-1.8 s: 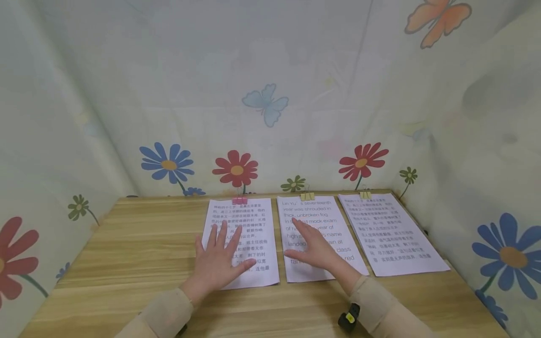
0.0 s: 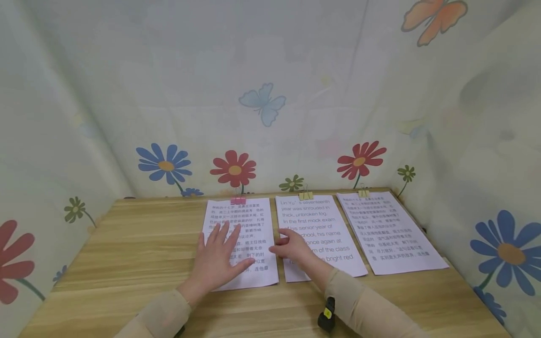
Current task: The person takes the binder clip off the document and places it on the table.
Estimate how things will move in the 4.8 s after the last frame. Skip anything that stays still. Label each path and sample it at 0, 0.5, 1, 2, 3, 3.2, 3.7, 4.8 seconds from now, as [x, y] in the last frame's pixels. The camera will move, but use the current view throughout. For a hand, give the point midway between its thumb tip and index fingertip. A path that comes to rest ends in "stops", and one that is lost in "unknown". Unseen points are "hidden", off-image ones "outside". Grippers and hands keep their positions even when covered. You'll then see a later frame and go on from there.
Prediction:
pink binder clip: [238, 201] [238, 201] [238, 201] [236, 200] [231, 190] [231, 186] [225, 177] [222, 176]

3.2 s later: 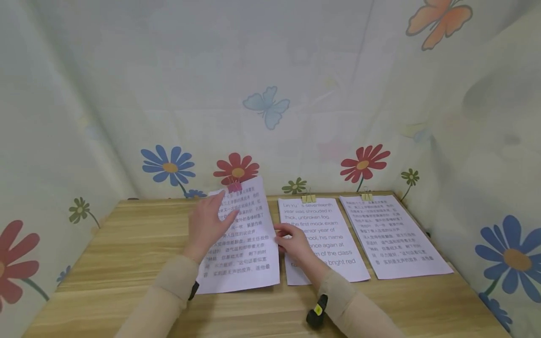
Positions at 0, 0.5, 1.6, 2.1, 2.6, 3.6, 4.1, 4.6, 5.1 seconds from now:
pink binder clip: [234, 188] [229, 179] [225, 178] [216, 158] [208, 183] [177, 231] [171, 242] [169, 247] [168, 248]
left hand: [228, 200] [219, 170] [223, 163] [209, 148] [201, 172] [174, 218] [169, 226] [167, 230] [165, 231]

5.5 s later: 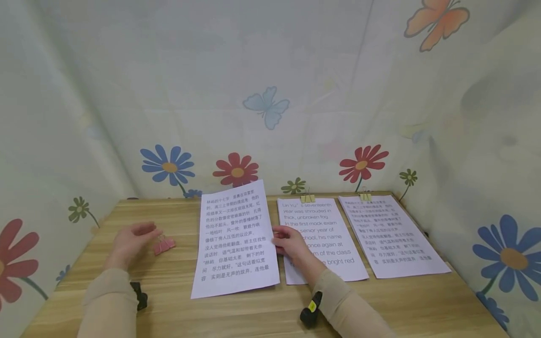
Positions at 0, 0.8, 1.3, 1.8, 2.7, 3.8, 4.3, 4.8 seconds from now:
left hand: [157, 224] [170, 206] [190, 206] [207, 212] [233, 224] [257, 233] [266, 234] [272, 234]
right hand: [266, 232] [264, 234] [264, 235] [268, 231] [285, 222] [331, 219] [343, 225] [345, 229]

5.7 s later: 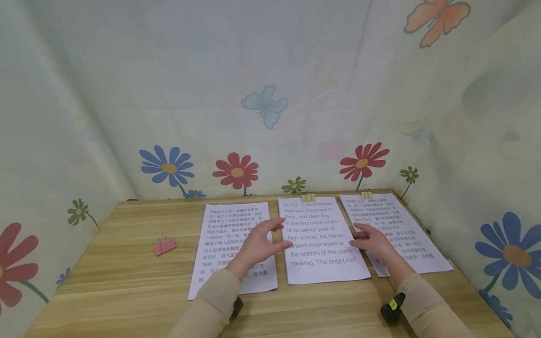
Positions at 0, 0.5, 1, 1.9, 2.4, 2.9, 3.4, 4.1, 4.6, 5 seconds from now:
yellow binder clip: [309, 197] [309, 197] [309, 197] [308, 197] [306, 197] [306, 189] [308, 172] [301, 158] [294, 161] [285, 165]
white document with English text: [319, 238] [317, 238] [315, 238] [314, 238] [313, 236] [318, 232] [321, 222] [314, 216] [302, 222] [295, 229]
left hand: [283, 229] [286, 229] [292, 226] [297, 222] [297, 219] [295, 201] [287, 181] [277, 154] [273, 150] [270, 148]
right hand: [345, 231] [343, 230] [343, 227] [338, 226] [338, 226] [342, 222] [347, 212] [344, 204] [333, 212] [327, 216]

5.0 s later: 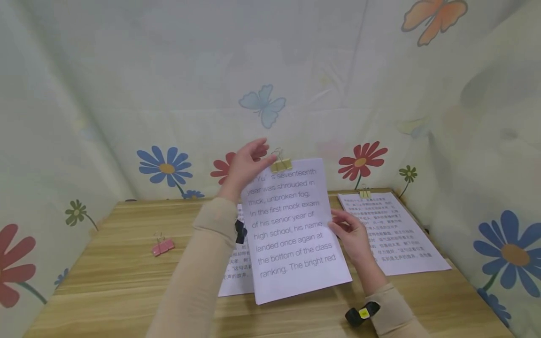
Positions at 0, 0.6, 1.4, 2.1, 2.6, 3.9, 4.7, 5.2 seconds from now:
yellow binder clip: [281, 165] [276, 168] [273, 170] [265, 156] [260, 163] [233, 214] [196, 230] [176, 251]
white document with English text: [292, 229] [287, 232] [284, 231] [291, 229] [294, 227] [303, 221] [307, 219] [309, 219]
left hand: [267, 148] [267, 151] [266, 157] [255, 145] [248, 152] [225, 201] [191, 217] [174, 234]
right hand: [324, 216] [320, 218] [319, 218] [322, 218] [324, 218] [332, 217] [335, 216] [337, 216]

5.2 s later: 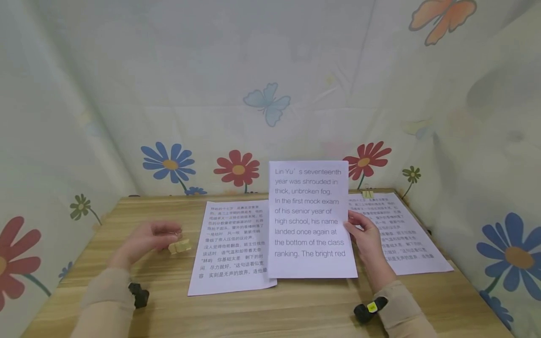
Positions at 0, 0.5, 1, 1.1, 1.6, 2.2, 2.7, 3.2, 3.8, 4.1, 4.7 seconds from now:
yellow binder clip: [179, 247] [171, 259] [165, 262] [163, 263] [155, 265] [149, 266] stops
white document with English text: [311, 218] [315, 220] [317, 221] [318, 221] [320, 222] [323, 224] [322, 228] [317, 230] [316, 232] [316, 235] [316, 238]
left hand: [177, 230] [171, 240] [168, 242] [166, 243] [155, 246] [144, 246] [146, 235] [153, 229] [171, 229] [178, 230] [193, 232]
right hand: [339, 216] [343, 217] [345, 218] [346, 218] [348, 219] [350, 220] [349, 221] [345, 222] stops

